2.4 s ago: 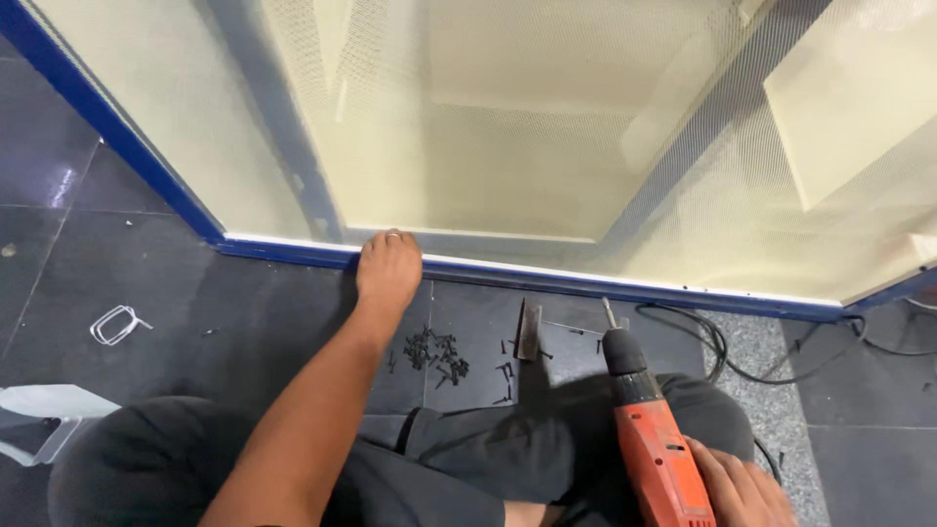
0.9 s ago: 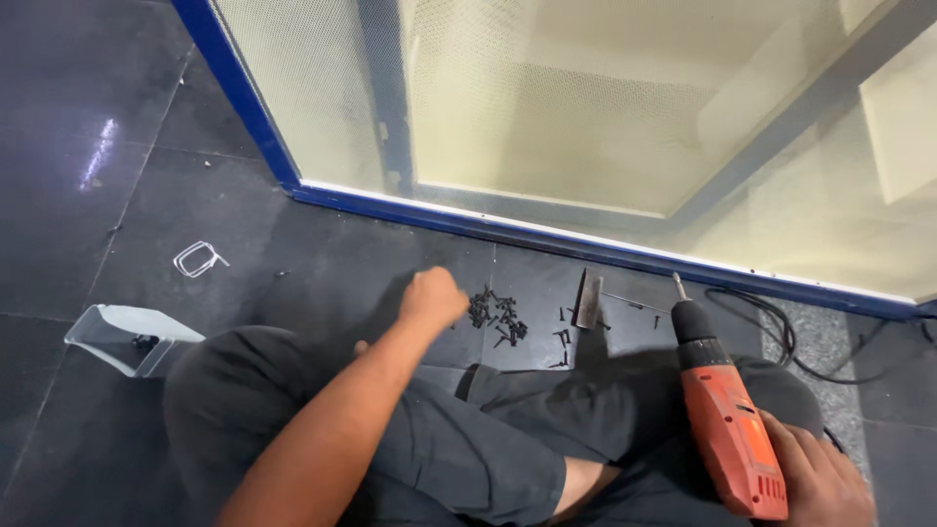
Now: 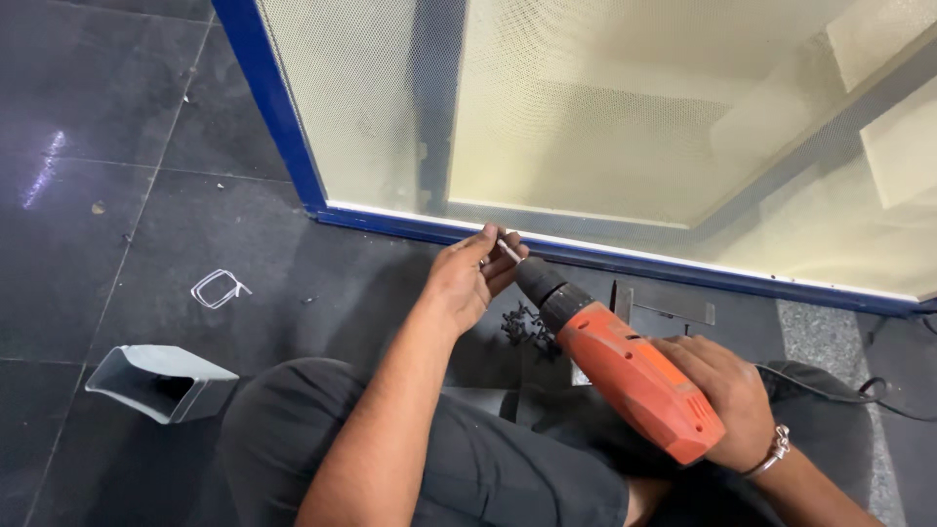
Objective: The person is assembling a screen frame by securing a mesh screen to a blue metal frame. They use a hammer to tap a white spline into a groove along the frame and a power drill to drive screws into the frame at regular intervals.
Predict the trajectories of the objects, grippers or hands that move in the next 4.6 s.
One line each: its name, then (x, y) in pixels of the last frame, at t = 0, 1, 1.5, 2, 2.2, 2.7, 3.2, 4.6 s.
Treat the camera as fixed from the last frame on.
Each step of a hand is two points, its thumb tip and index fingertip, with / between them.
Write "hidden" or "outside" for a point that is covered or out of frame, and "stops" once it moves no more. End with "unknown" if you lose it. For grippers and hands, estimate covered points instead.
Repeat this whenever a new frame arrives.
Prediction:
orange corded power drill: (622, 366) (618, 373) (619, 348) (636, 245) (630, 236) (607, 200) (559, 154) (566, 139)
left hand: (489, 227)/(504, 236) (496, 231)/(505, 247) (505, 236)/(513, 248) (529, 259)/(534, 237) (525, 258)/(529, 236) (503, 255)/(512, 250) (528, 101)/(540, 92) (553, 89)/(554, 110)
right hand: (653, 397)/(652, 340) (657, 391)/(650, 339) (658, 373)/(652, 322) (646, 289)/(653, 255) (638, 277)/(638, 238) (608, 249)/(590, 201) (585, 210)/(593, 206) (605, 195)/(619, 176)

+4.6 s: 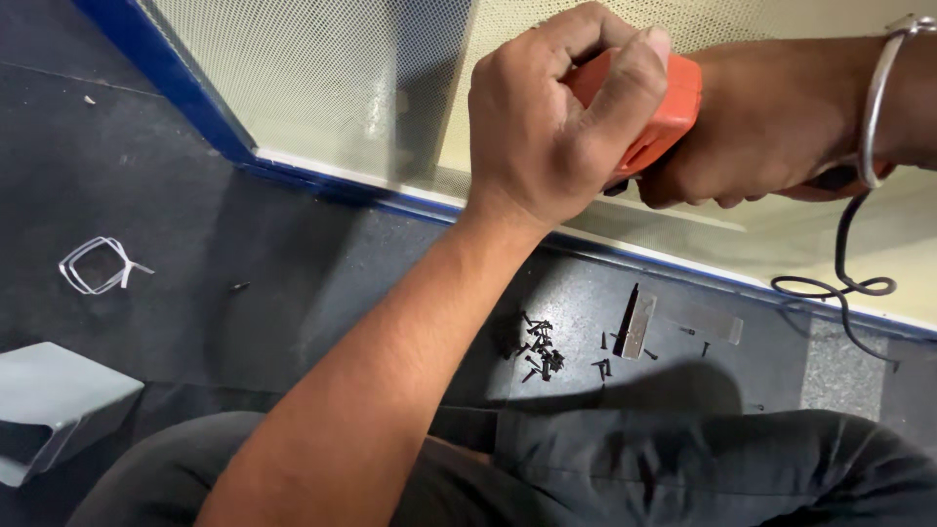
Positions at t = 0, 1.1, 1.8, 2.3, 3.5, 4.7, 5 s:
orange corded power drill: (637, 117) (627, 114) (628, 114) (628, 113) (632, 116) (595, 119) (598, 127)
left hand: (656, 44)/(637, 72) (636, 44)/(620, 75) (635, 41)/(620, 83) (638, 46)/(624, 85) (631, 48)/(618, 82) (594, 47)/(607, 71) (603, 85)/(602, 91)
right hand: (666, 200)/(695, 177) (648, 198)/(684, 178) (661, 193)/(695, 175) (680, 184)/(705, 178) (680, 187)/(715, 163) (617, 194)/(619, 184) (623, 206)/(622, 194)

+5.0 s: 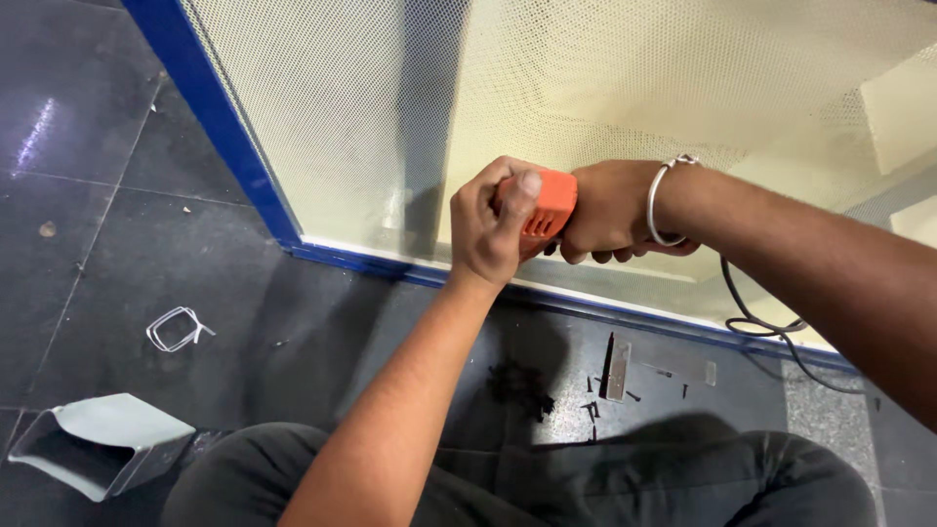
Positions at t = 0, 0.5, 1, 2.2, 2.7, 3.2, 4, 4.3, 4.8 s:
orange corded power drill: (542, 208) (548, 203) (545, 203) (595, 251) (743, 524) outside outside stops
left hand: (532, 180)/(543, 185) (534, 168)/(541, 182) (530, 167)/(544, 180) (480, 285)/(476, 270) (483, 278)/(466, 261) (485, 272)/(464, 257) (481, 274)/(476, 259) (489, 266)/(466, 259) (483, 273)/(473, 262)
right hand: (571, 262)/(571, 254) (564, 258)/(570, 248) (558, 260)/(567, 252) (616, 306)/(630, 288) outside/(778, 523) outside/(779, 519) outside/(779, 522) stops

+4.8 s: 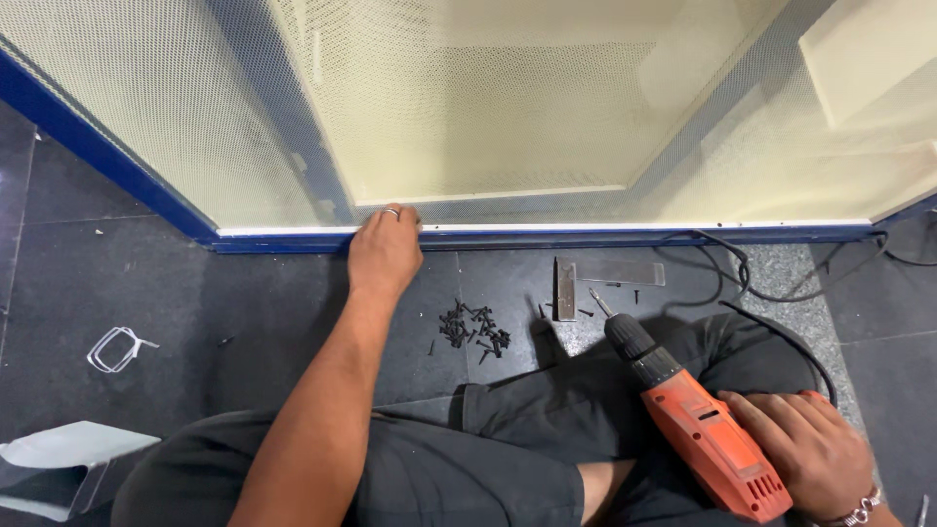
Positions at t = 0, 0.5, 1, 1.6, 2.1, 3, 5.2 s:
orange corded power drill: (697, 425) (697, 423) (695, 415) (693, 418) (690, 418) (686, 412) (670, 387)
left hand: (420, 226)/(409, 218) (389, 209)/(396, 208) (407, 233)/(402, 228) (400, 234)/(400, 226) (405, 234)/(405, 220) (405, 226)/(404, 211) (396, 207)/(407, 194)
right hand: (745, 434)/(732, 389) (744, 442)/(736, 390) (748, 441)/(745, 401) (729, 439)/(730, 401) (739, 437)/(728, 401) (721, 416)/(719, 386) (701, 403)/(699, 372)

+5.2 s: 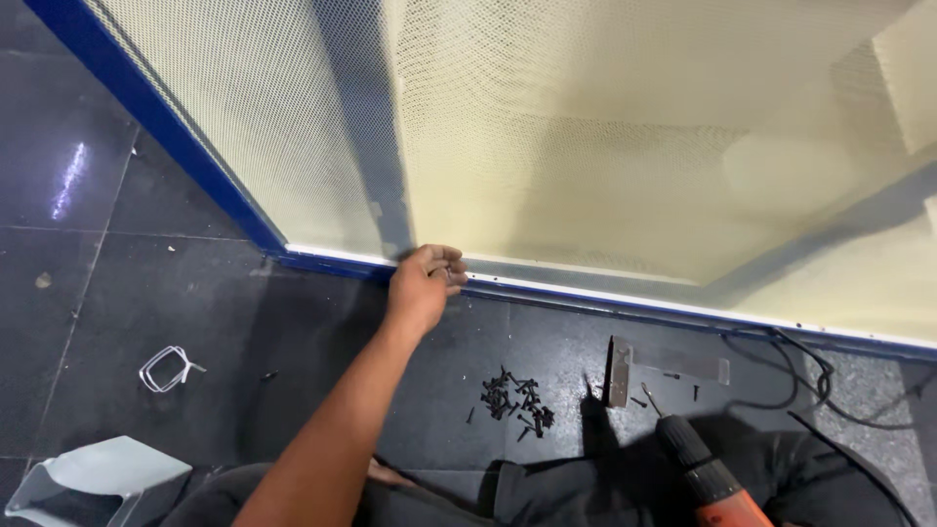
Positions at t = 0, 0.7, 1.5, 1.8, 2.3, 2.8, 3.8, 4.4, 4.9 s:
orange corded power drill: (723, 498) (726, 513) (726, 516) (730, 506) (646, 266) (594, 246) (531, 223) (610, 238) (617, 241)
small black screw: hidden hidden hidden hidden (476, 272) (478, 271) (458, 278) (501, 284) (499, 288)
left hand: (452, 262)/(465, 249) (475, 268)/(463, 264) (472, 281)/(472, 275) (477, 277)/(473, 262) (481, 276)/(473, 267) (486, 278)/(477, 268) (167, 150)/(254, 141) (199, 179)/(281, 190) (199, 183)/(277, 195)
right hand: (759, 526)/(759, 488) outside/(764, 495) outside/(770, 506) (771, 521)/(775, 480) (658, 333)/(665, 284) (602, 301)/(610, 268) (547, 282)/(557, 252) (664, 279)/(647, 250) (674, 276)/(664, 249)

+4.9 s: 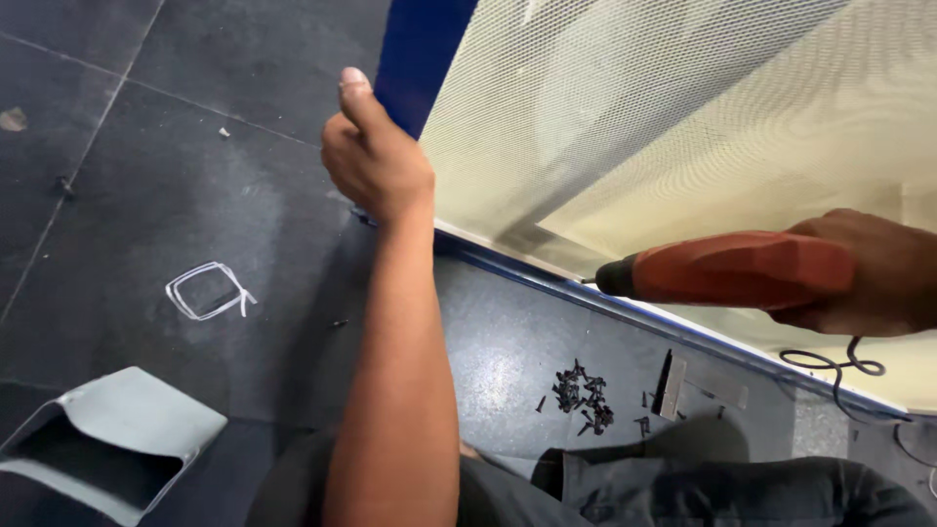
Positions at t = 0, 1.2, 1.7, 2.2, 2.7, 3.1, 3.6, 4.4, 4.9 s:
orange corded power drill: (725, 271) (724, 291) (719, 297) (714, 301) (716, 308) (719, 318) (721, 322) (708, 303) (656, 252)
small black screw: (575, 281) (579, 292) (576, 294) (573, 298) (574, 299) (577, 302) (574, 303) (569, 298) hidden
left hand: (345, 73)/(402, 115) (338, 89)/(376, 126) (333, 102)/(380, 134) (325, 109)/(373, 137) (318, 118)/(374, 137) (314, 119)/(371, 142) (309, 119)/(363, 148) (317, 107)/(370, 132) (447, 197)/(425, 188)
right hand: (784, 321)/(770, 292) (785, 331)/(742, 290) (780, 340)/(742, 303) (785, 340)/(753, 306) (797, 344)/(761, 317) (788, 354)/(753, 321) (785, 359)/(751, 322) (774, 340)/(743, 309) (704, 314)/(705, 295)

